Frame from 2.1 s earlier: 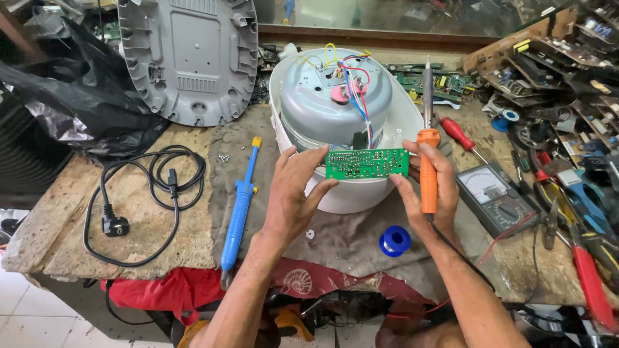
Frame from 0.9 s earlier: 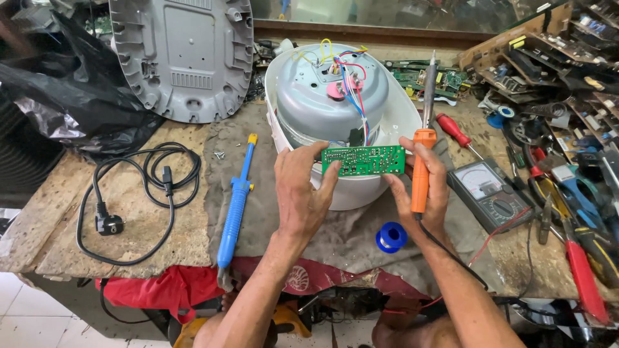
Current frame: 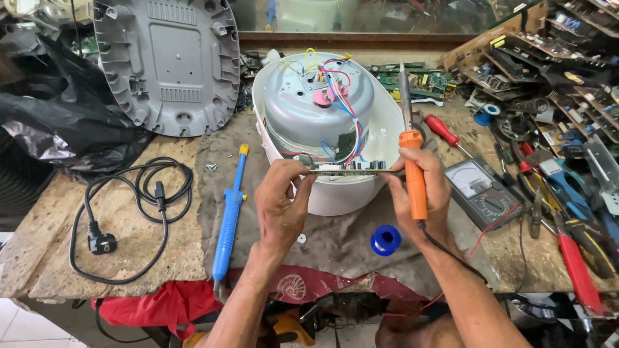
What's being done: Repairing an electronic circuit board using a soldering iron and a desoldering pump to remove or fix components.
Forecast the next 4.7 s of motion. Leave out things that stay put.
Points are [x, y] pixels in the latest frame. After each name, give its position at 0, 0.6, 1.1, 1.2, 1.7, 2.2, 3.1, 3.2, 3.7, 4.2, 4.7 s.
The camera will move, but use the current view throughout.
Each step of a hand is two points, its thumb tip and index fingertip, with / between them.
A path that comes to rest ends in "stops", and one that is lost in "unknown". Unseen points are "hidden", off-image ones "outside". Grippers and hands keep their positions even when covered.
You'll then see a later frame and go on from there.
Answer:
green and yellow circuit board: [354, 170] [351, 184] [352, 185] [352, 185] [354, 182] [362, 179] [350, 164] [350, 164] [348, 165] [348, 164] [352, 167]
orange-handled soldering iron: [411, 146] [402, 174] [420, 174] [421, 174] [418, 172] [421, 165] [421, 131] [421, 131] [417, 130] [411, 136] [419, 140]
left hand: [313, 172]/[311, 169] [320, 194]/[312, 194] [315, 194]/[311, 188] [315, 195]/[310, 186] [345, 195]/[338, 166] [352, 193]/[359, 168] [359, 140]/[355, 154] [358, 143]/[354, 155] [355, 145]/[350, 153] [354, 146]/[353, 150] [357, 156]/[365, 153]
right hand: [388, 171]/[405, 151] [382, 192]/[392, 180] [385, 196]/[411, 180] [386, 196]/[413, 178] [386, 195]/[409, 176] [389, 184]/[413, 167] [386, 151]/[420, 127] [385, 151]/[420, 126] [385, 151]/[417, 127] [379, 165]/[411, 134] [384, 169]/[421, 140]

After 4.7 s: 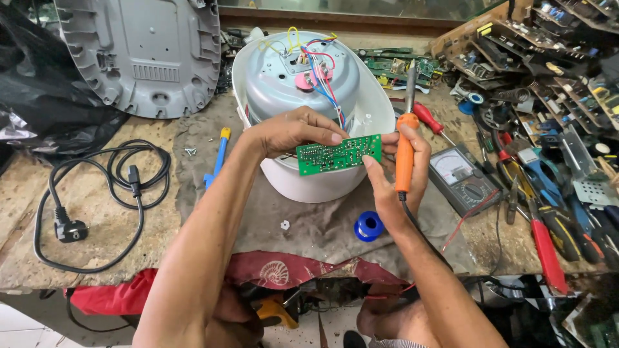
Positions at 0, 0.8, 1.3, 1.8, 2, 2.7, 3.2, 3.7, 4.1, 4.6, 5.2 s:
green and yellow circuit board: [339, 155] [339, 155] [339, 156] [361, 159] [360, 169] [356, 171] [340, 153] stops
orange-handled soldering iron: [407, 128] [404, 126] [406, 133] [405, 138] [400, 149] [401, 154] [420, 148] [419, 159] [408, 154] [396, 159] [396, 159]
left hand: [343, 142]/[352, 140] [339, 140]/[350, 140] [340, 143]/[351, 140] [358, 157]/[366, 151] [355, 182]/[362, 176] [350, 183]/[365, 155] [349, 153]/[362, 136] [346, 159]/[361, 135] [344, 143]/[357, 132] stops
right hand: [371, 157]/[409, 127] [367, 160]/[399, 125] [372, 162]/[404, 131] [376, 163]/[403, 143] [376, 172]/[397, 154] [374, 177]/[397, 159] [389, 167]/[417, 150] [393, 201]/[408, 175] [380, 193]/[397, 168] [367, 200]/[383, 172] [367, 200]/[384, 173]

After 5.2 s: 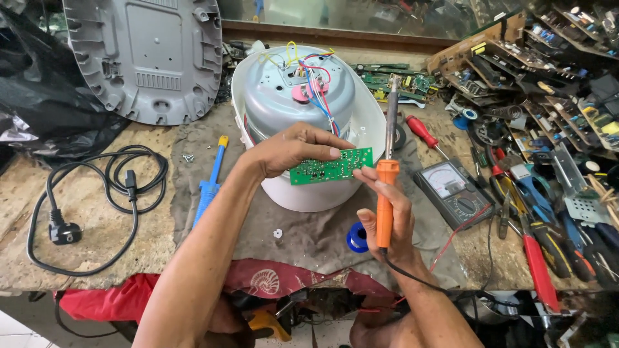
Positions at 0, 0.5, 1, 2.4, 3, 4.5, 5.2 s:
right hand: [359, 209]/[376, 183] [367, 207]/[386, 182] [365, 208]/[384, 181] [369, 206]/[387, 179] stops

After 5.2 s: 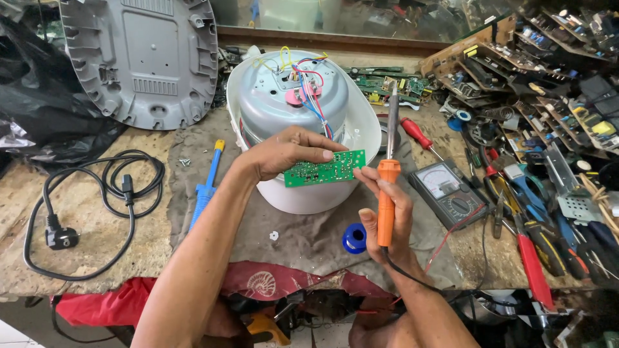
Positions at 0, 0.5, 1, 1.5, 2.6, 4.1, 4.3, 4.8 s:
orange-handled soldering iron: [389, 170] [385, 170] [389, 170] [395, 167] [397, 170] [386, 151] [394, 155] [401, 154]
right hand: [363, 207]/[380, 181] [358, 209]/[376, 182] [360, 210]/[379, 182] [368, 205]/[387, 178] [355, 201]/[382, 184] [357, 178]/[380, 156] [360, 178]/[388, 158] [366, 176]/[394, 158]

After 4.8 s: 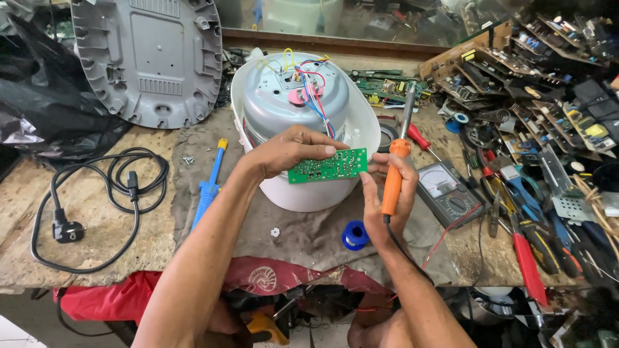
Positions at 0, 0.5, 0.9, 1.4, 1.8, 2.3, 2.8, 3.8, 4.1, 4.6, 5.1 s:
green and yellow circuit board: [328, 166] [331, 168] [330, 174] [321, 195] [319, 194] [319, 196] [321, 196] [320, 195] [319, 195] [332, 195] [334, 197]
orange-handled soldering iron: [399, 151] [403, 152] [403, 156] [393, 170] [387, 168] [387, 171] [386, 171] [383, 170] stops
left hand: [333, 150]/[343, 143] [316, 166]/[314, 148] [290, 172]/[296, 166] [278, 196]/[287, 199] [278, 204]/[287, 202] [284, 208]/[286, 205] [286, 215]/[290, 208] [299, 210]/[298, 206] [298, 210]/[298, 206] [323, 190]/[322, 182] [324, 190]/[324, 187]
right hand: [366, 171]/[393, 154] [369, 173]/[398, 154] [366, 178]/[399, 159] [361, 203]/[391, 177] [353, 204]/[384, 177] [351, 209]/[383, 179] [351, 209]/[381, 180] [349, 208]/[376, 178] stops

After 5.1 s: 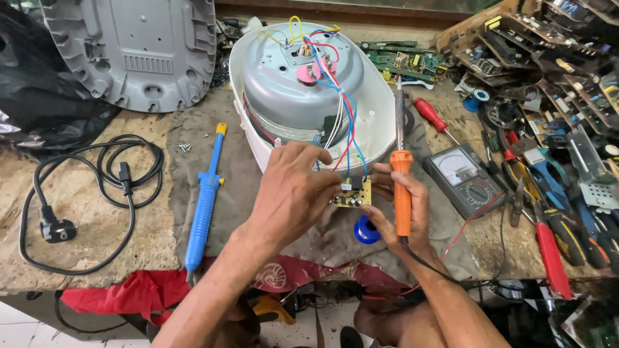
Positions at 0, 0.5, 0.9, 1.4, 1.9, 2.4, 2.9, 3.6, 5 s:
green and yellow circuit board: [348, 193] [347, 194] [347, 194] [349, 194] [352, 193] [357, 176] [339, 158] stops
orange-handled soldering iron: [401, 162] [401, 162] [403, 162] [407, 162] [407, 161] [420, 147] [422, 125] [422, 120] [446, 204]
left hand: [338, 186]/[337, 182] [340, 185]/[340, 182] [341, 180]/[339, 181] [343, 184]/[342, 183] [345, 181]/[343, 184] [358, 157]/[338, 168] [354, 137]/[353, 147] [357, 150]/[364, 148] [353, 151]/[364, 148]
right hand: [363, 206]/[393, 173] [364, 204]/[394, 173] [368, 204]/[400, 171] [369, 204]/[401, 172] [370, 207]/[404, 172] [386, 180]/[417, 155] [386, 151]/[420, 126] [385, 145]/[420, 122] [466, 217]/[458, 203]

